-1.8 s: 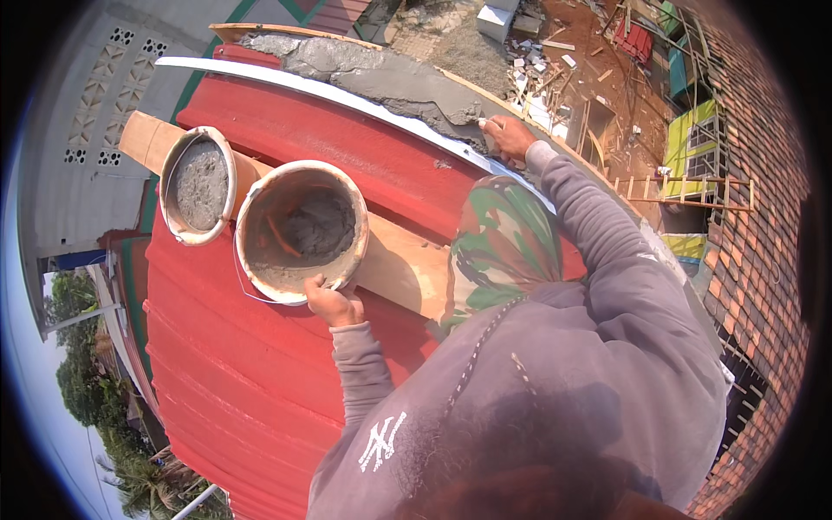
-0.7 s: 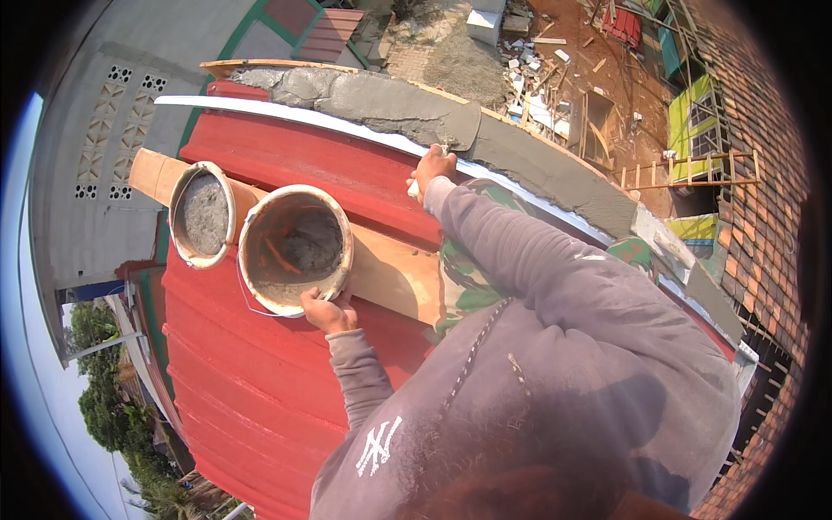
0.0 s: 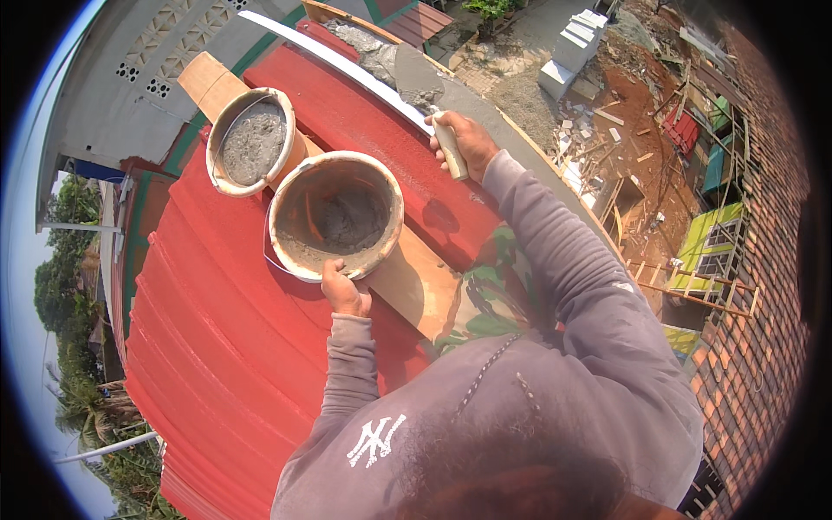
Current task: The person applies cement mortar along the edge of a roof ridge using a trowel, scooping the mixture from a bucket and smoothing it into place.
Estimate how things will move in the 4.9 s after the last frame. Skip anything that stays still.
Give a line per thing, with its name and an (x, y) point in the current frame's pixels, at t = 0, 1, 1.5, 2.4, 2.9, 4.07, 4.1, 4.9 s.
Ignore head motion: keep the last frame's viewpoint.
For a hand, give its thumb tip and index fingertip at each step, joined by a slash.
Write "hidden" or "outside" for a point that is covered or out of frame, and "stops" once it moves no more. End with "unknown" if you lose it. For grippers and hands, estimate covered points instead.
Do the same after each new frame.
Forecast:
steel trowel with pale wooden handle: (430, 109) (569, 187) (625, 195) (586, 201) (609, 217) (431, 73) (420, 60) (388, 44)
orange plastic mortar bucket: (335, 217) (554, 162) (581, 171) (570, 157) (578, 170) (352, 206) (352, 205) (363, 200)
left hand: (339, 258)/(347, 249) (507, 214)/(510, 205) (535, 212)/(535, 200) (530, 203)/(509, 144) (526, 225)/(515, 152) (344, 251)/(350, 251) (344, 253)/(350, 253) (359, 249)/(359, 249)
right hand: (439, 119)/(431, 126) (591, 243)/(581, 210) (624, 243)/(630, 207) (599, 251)/(598, 213) (630, 236)/(607, 219) (465, 94)/(449, 83) (450, 82)/(438, 69) (388, 48)/(395, 55)

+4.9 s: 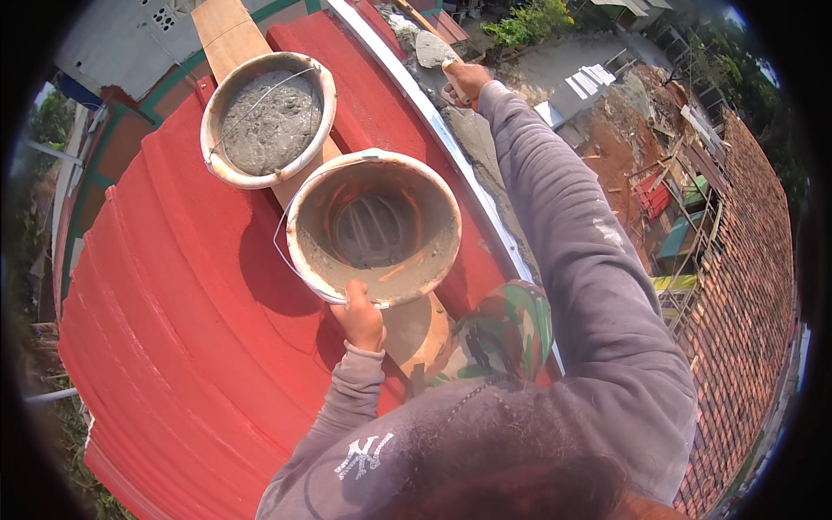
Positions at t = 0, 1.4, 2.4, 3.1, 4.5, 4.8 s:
steel trowel with pale wooden handle: (442, 60) (646, 391) outside (721, 331) (692, 405) (678, 410)
orange plastic mortar bucket: (374, 229) (621, 322) (600, 492) hidden hidden hidden
left hand: (358, 284)/(359, 283) (583, 342)/(586, 333) (386, 255)/(360, 230) (399, 261)/(374, 234) (368, 224)/(345, 187) (368, 225)/(345, 185)
right hand: (442, 64)/(443, 73) (637, 399)/(634, 380) (588, 509)/(574, 519) (725, 325)/(723, 313) (670, 404)/(671, 401) (657, 414)/(657, 412)

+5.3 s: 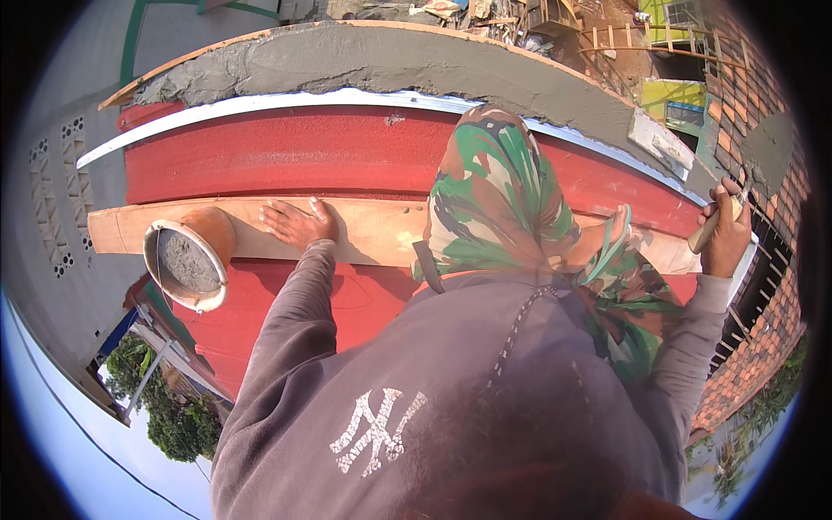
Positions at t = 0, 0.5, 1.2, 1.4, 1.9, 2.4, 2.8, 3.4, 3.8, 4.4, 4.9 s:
steel trowel with pale wooden handle: (747, 185) (733, 148) (576, 9) (471, 30) (322, 120) (184, 256) (172, 246) (211, 263) (194, 277) (179, 169) (169, 84)
left hand: (313, 197)/(268, 201) (315, 197)/(270, 200) (322, 196)/(275, 199) (321, 195)/(275, 198) (277, 253)/(253, 255) (178, 293)/(177, 274) (181, 286)/(181, 272) (177, 279)/(176, 264) (178, 289)/(179, 269) (286, 203)/(261, 227) (286, 200)/(260, 223)
right hand: (721, 189)/(722, 181) (707, 152)/(704, 141) (552, 46)/(554, 34) (466, 73)/(464, 57) (370, 154)/(357, 131) (213, 259)/(205, 235) (184, 241)/(186, 220) (209, 267)/(226, 260) (197, 280)/(217, 277) (174, 159)/(203, 157) (179, 89)/(175, 73)

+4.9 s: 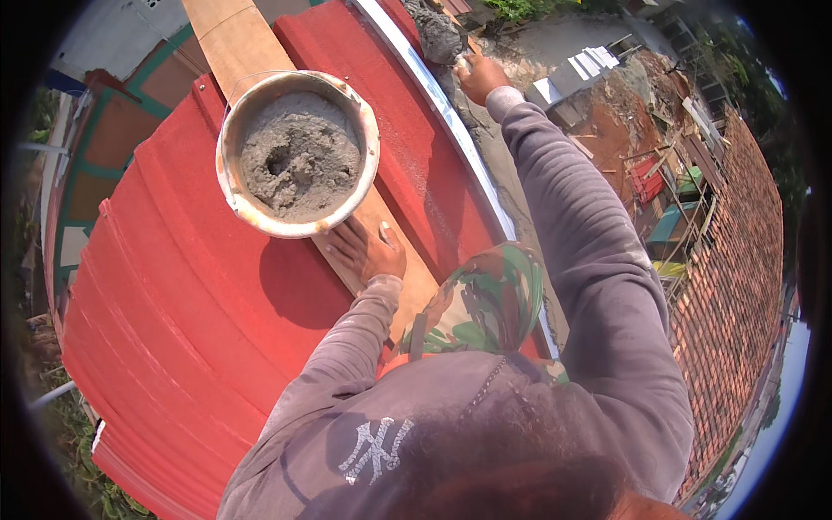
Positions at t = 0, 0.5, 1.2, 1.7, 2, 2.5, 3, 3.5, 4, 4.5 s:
steel trowel with pale wooden handle: (455, 52) (462, 56) (468, 94) (462, 66) (470, 114) (473, 130) (444, 92) (467, 147) (393, 125) (352, 154)
right hand: (457, 66)/(464, 54) (464, 76)/(475, 64) (476, 106)/(475, 110) (470, 74)/(467, 82) (475, 123)/(471, 135) (474, 141)/(462, 148) (436, 101)/(440, 110) (464, 158)/(455, 164) (430, 176)/(431, 135) (370, 166)/(374, 156)

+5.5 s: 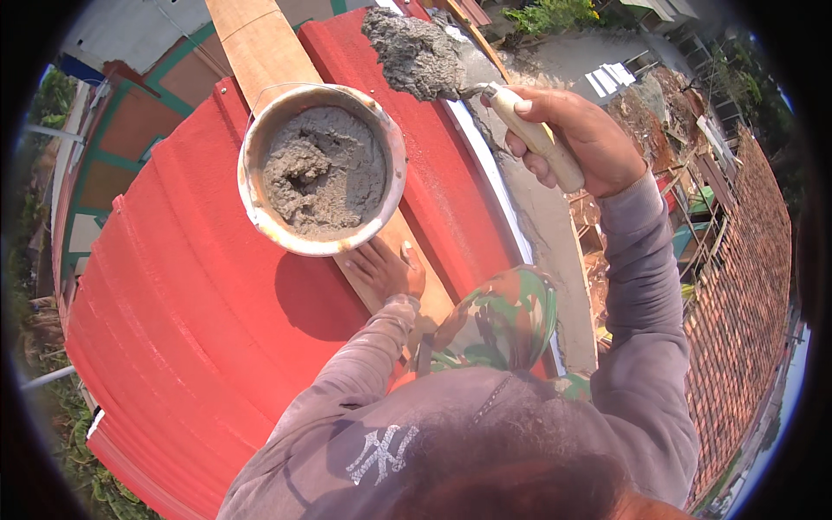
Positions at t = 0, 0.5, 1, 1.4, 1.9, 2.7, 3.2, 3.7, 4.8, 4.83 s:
steel trowel with pale wooden handle: (473, 88) (467, 39) (454, 49) (487, 65) (493, 68) (407, 123) (376, 156) (371, 185) (453, 14) (454, 20)
right hand: (524, 103)/(494, 109) (475, 56)/(482, 37) (454, 57)/(456, 68) (494, 74)/(492, 83) (500, 77)/(502, 80) (462, 168)/(456, 130) (398, 174)/(405, 157) (390, 195)/(388, 207) (463, 33)/(469, 17) (461, 36)/(467, 20)

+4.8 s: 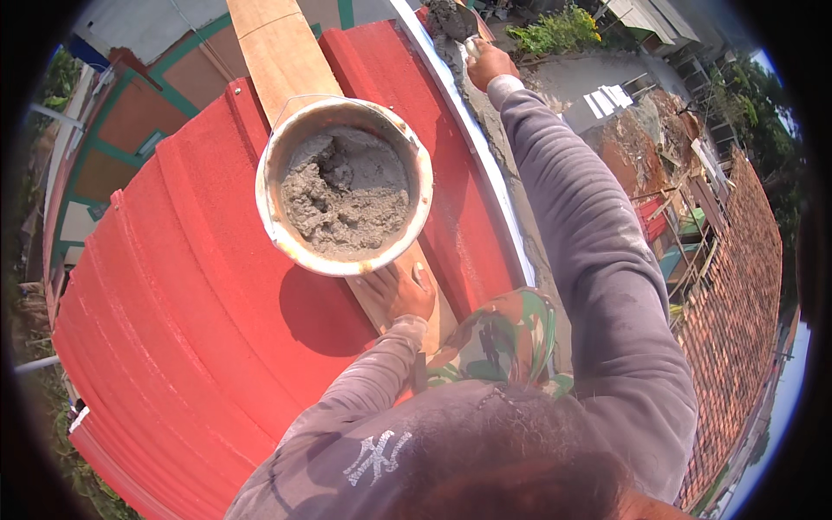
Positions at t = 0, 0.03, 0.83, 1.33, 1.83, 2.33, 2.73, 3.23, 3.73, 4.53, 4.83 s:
steel trowel with pale wooden handle: (464, 36) (464, 42) (457, 46) (455, 48) (512, 97) (400, 141) (395, 168) (392, 213) (403, 216) (475, 44) (455, 65)
right hand: (473, 57)/(479, 40) (470, 59)/(476, 42) (461, 52)/(462, 63) (456, 53)/(462, 65) (514, 104)/(515, 112) (453, 189)/(442, 156) (430, 184)/(435, 173) (406, 223)/(403, 220) (454, 228)/(431, 219) (476, 70)/(483, 48) (453, 78)/(449, 78)

